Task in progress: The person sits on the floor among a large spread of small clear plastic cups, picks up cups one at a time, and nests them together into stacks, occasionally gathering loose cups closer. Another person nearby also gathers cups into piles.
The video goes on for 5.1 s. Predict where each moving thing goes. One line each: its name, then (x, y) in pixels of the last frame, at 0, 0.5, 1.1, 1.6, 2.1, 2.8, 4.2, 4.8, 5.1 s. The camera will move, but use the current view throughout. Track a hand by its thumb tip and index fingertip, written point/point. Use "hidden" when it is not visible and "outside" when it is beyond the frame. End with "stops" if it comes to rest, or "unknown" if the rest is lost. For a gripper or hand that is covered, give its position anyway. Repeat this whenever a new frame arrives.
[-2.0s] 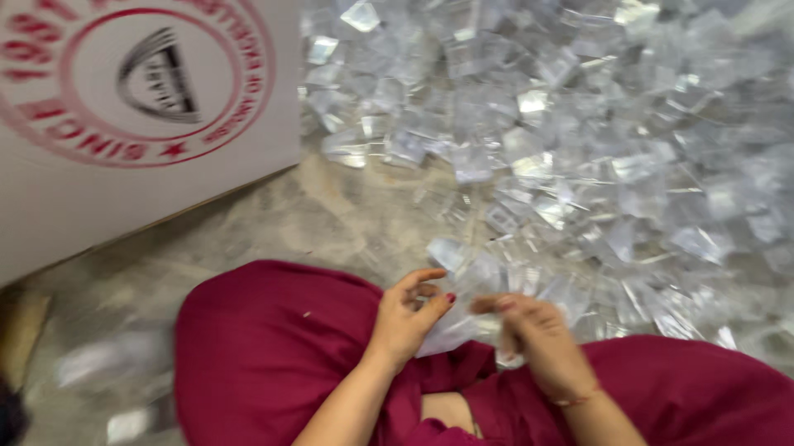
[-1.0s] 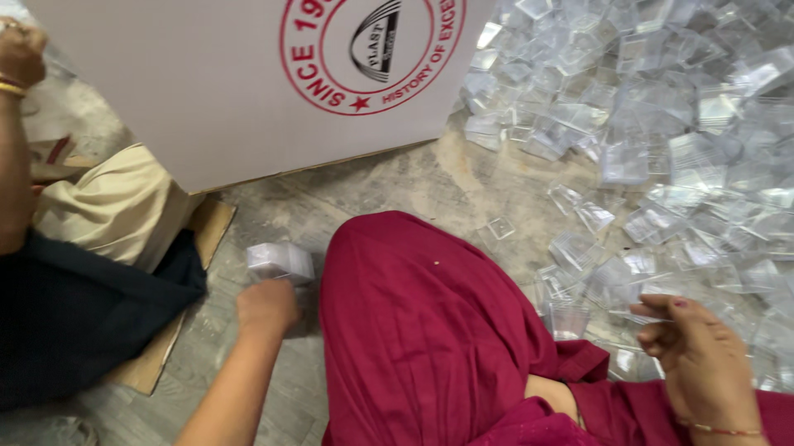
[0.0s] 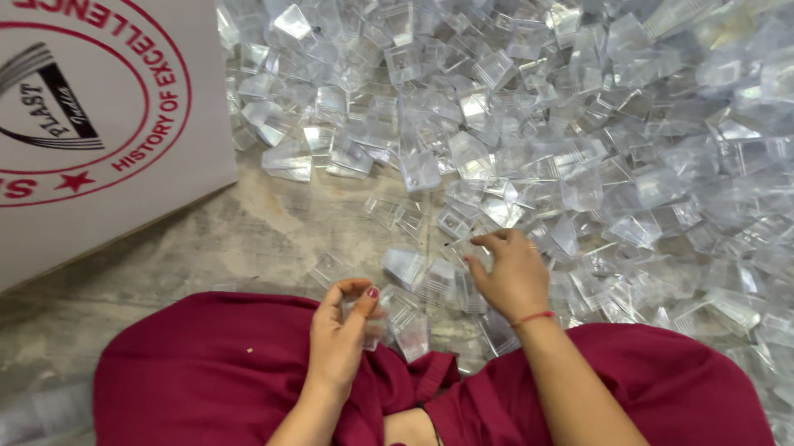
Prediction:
stack of clear plastic cups: (370, 325) hidden hidden (382, 336) (411, 371) hidden (407, 274) (442, 350) (427, 309)
left hand: (363, 293)/(364, 284) (283, 257)/(278, 253) (337, 269)/(315, 249) (372, 296)/(381, 281) (423, 344)/(432, 311) (344, 283)/(319, 251) (385, 277)/(394, 279) (432, 346)/(434, 345) (406, 315)/(412, 320)
right hand: (468, 260)/(474, 239) (450, 254)/(454, 232) (485, 328)/(484, 288) (437, 311)/(423, 304) (495, 311)/(482, 315) (642, 291)/(623, 289) (579, 285)/(570, 286) (457, 371)/(459, 291) (471, 374)/(460, 306)

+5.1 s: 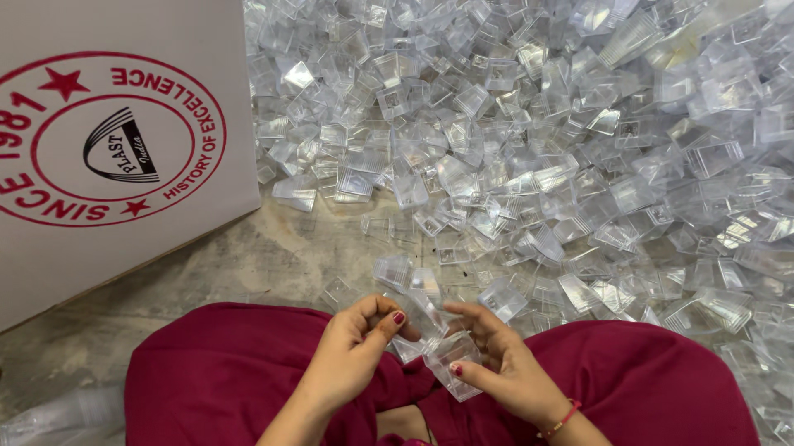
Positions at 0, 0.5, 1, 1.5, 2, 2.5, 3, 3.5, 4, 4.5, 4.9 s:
stack of clear plastic cups: (416, 310) (373, 316) (311, 326) (301, 324) (282, 316) (310, 307) (306, 305) (337, 313) (395, 338) (386, 341) (399, 327)
clear plastic cup: (457, 364) (657, 419) hidden hidden hidden hidden hidden hidden hidden hidden hidden
clear plastic cup: hidden hidden hidden (389, 273) (389, 273) (389, 273) (382, 271) (374, 278) (504, 291) (407, 343) hidden
left hand: (396, 315)/(403, 321) (340, 303)/(356, 304) (310, 303)/(338, 291) (270, 290)/(299, 289) (235, 288)/(288, 276) (288, 279)/(289, 266) (287, 270)/(279, 261) (330, 279)/(313, 271) (380, 314)/(396, 284) (406, 370)/(353, 276) (403, 335)/(393, 290)
right hand: (458, 368)/(447, 308) (697, 359)/(618, 339) outside outside (414, 356)/(418, 321) (474, 294)/(480, 276) (386, 287)/(403, 258) (388, 282)/(391, 278) (536, 295)/(524, 295) (437, 345)/(410, 337) (446, 336)/(428, 326)

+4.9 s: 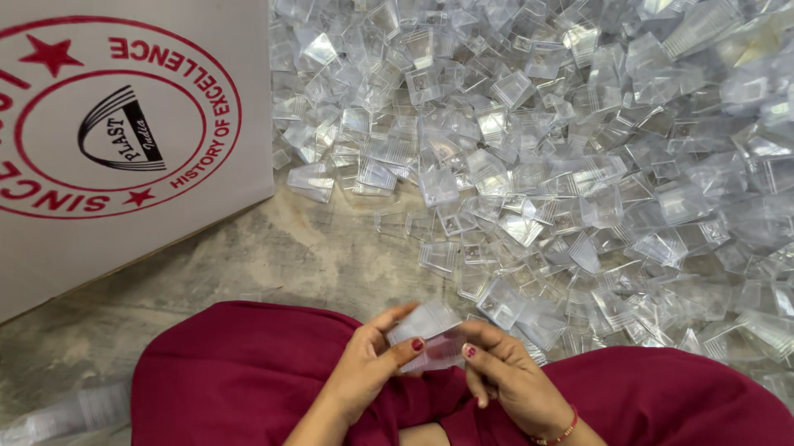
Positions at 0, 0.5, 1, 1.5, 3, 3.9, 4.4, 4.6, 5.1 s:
stack of clear plastic cups: (422, 337) (421, 350) (420, 350) (420, 349) (419, 346) (399, 334) (440, 355) (441, 359) (431, 350)
clear plastic cup: (438, 256) (438, 256) (438, 256) (438, 256) (438, 256) (439, 252) (460, 360) hidden hidden
left hand: (429, 349)/(416, 296) (440, 356)/(425, 302) (434, 351)/(428, 308) (436, 349)/(431, 312) (443, 346)/(434, 310) (395, 298)/(397, 286) (456, 357)/(449, 314) (457, 364)/(447, 319) (447, 354)/(440, 309)
right hand: (471, 349)/(451, 335) (458, 356)/(439, 341) (470, 342)/(455, 332) (459, 353)/(441, 342) (464, 353)/(455, 342) (443, 266)/(464, 245) (484, 359)/(475, 354) (478, 373)/(466, 354) (474, 362)/(460, 343)

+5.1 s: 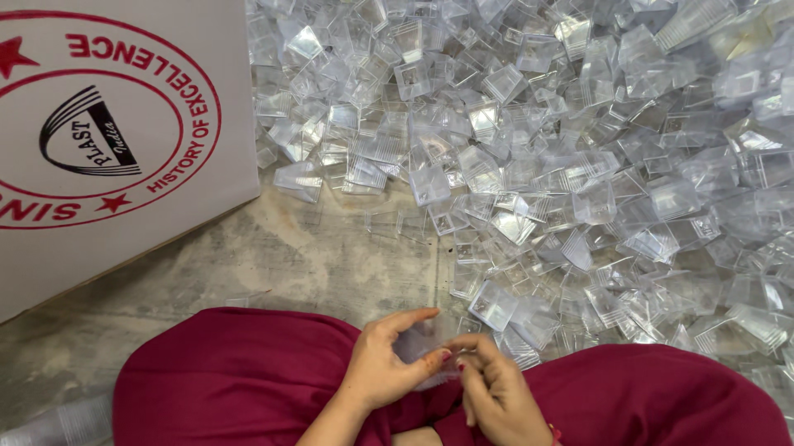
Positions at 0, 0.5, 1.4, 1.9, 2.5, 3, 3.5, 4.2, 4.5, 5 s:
stack of clear plastic cups: (424, 352) (369, 345) outside outside hidden hidden hidden hidden hidden hidden
stack of clear plastic cups: hidden (484, 311) (482, 307) (467, 329) (422, 346) (398, 348) (412, 324) (424, 344) (422, 349) (420, 338)
left hand: (441, 357)/(433, 310) (344, 301)/(396, 295) outside outside (220, 389)/(162, 349) (404, 315)/(412, 300) (410, 287)/(417, 281) (442, 356)/(437, 314) (440, 350)/(436, 314) (420, 327)/(429, 306)
right hand: (468, 362)/(453, 344) (508, 321)/(495, 311) (512, 300)/(504, 296) (491, 327)/(480, 309) (452, 347)/(437, 332) (460, 303)/(462, 277) (479, 173)/(475, 173) (453, 363)/(441, 350) (466, 354)/(454, 339) (487, 334)/(481, 321)

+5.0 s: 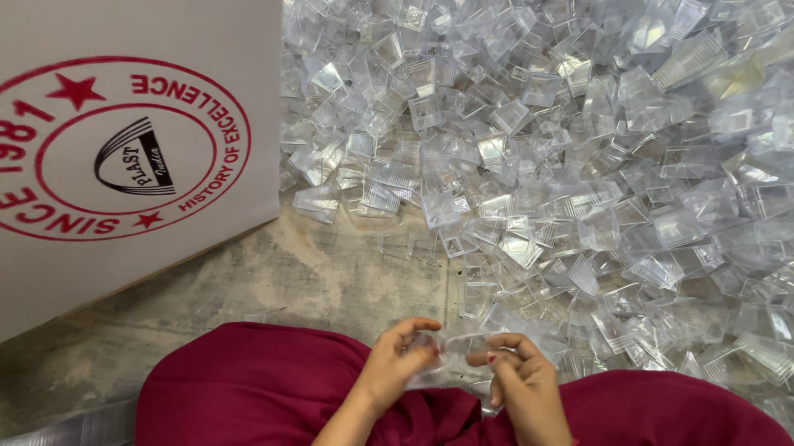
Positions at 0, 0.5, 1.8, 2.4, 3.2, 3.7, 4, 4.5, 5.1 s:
stack of clear plastic cups: (428, 359) (403, 348) hidden hidden hidden hidden hidden hidden hidden
stack of clear plastic cups: hidden (484, 341) (490, 326) (445, 344) (431, 349) (415, 304) (399, 296) (374, 308) (392, 323)
clear plastic cup: hidden hidden hidden hidden hidden (446, 240) (462, 251) (433, 280) (432, 307)
left hand: (429, 348)/(438, 328) (385, 308)/(433, 316) outside (318, 362)/(300, 323) (433, 311)/(436, 317) (429, 294)/(419, 282) (414, 286)/(402, 274) (386, 284)/(377, 273) (407, 315)/(403, 293)
right hand: (494, 358)/(489, 345) (504, 340)/(495, 325) (511, 326)/(505, 314) (475, 352)/(462, 334) (490, 296)/(486, 280) (435, 251)/(445, 248) (459, 281)/(457, 261) (470, 274)/(459, 269) (461, 291)/(455, 279)

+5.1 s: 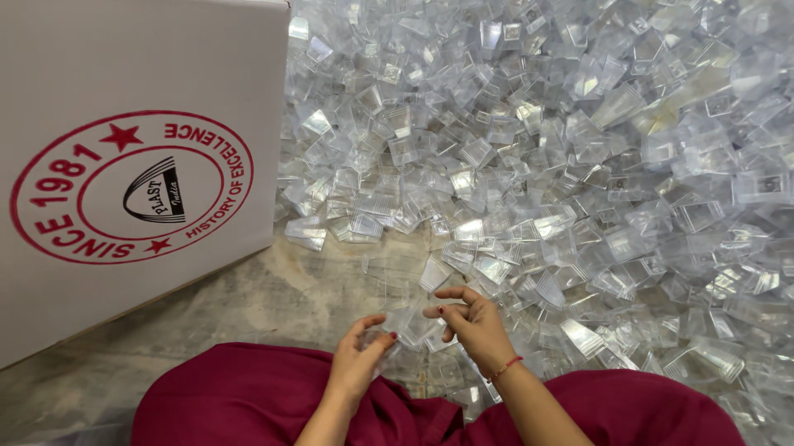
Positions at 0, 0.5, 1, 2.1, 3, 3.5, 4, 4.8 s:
stack of clear plastic cups: (378, 341) (398, 351) (401, 362) (405, 359) (385, 358) (384, 388) (390, 393) (410, 388)
clear plastic cup: hidden hidden hidden (404, 320) (407, 323) (459, 352) (439, 377) (422, 384)
left hand: (392, 332)/(388, 313) (414, 351)/(414, 330) (419, 361)/(420, 352) (419, 360)/(413, 329) (376, 330)/(387, 321) (401, 374)/(396, 344) (390, 351)/(409, 352) (428, 387)/(415, 355)
right hand: (441, 308)/(436, 298) (467, 325)/(467, 303) (467, 340)/(457, 340) (435, 364)/(428, 357) (409, 342)/(409, 315) (482, 364)/(478, 354) (466, 374)/(454, 368) (443, 396)/(429, 389)

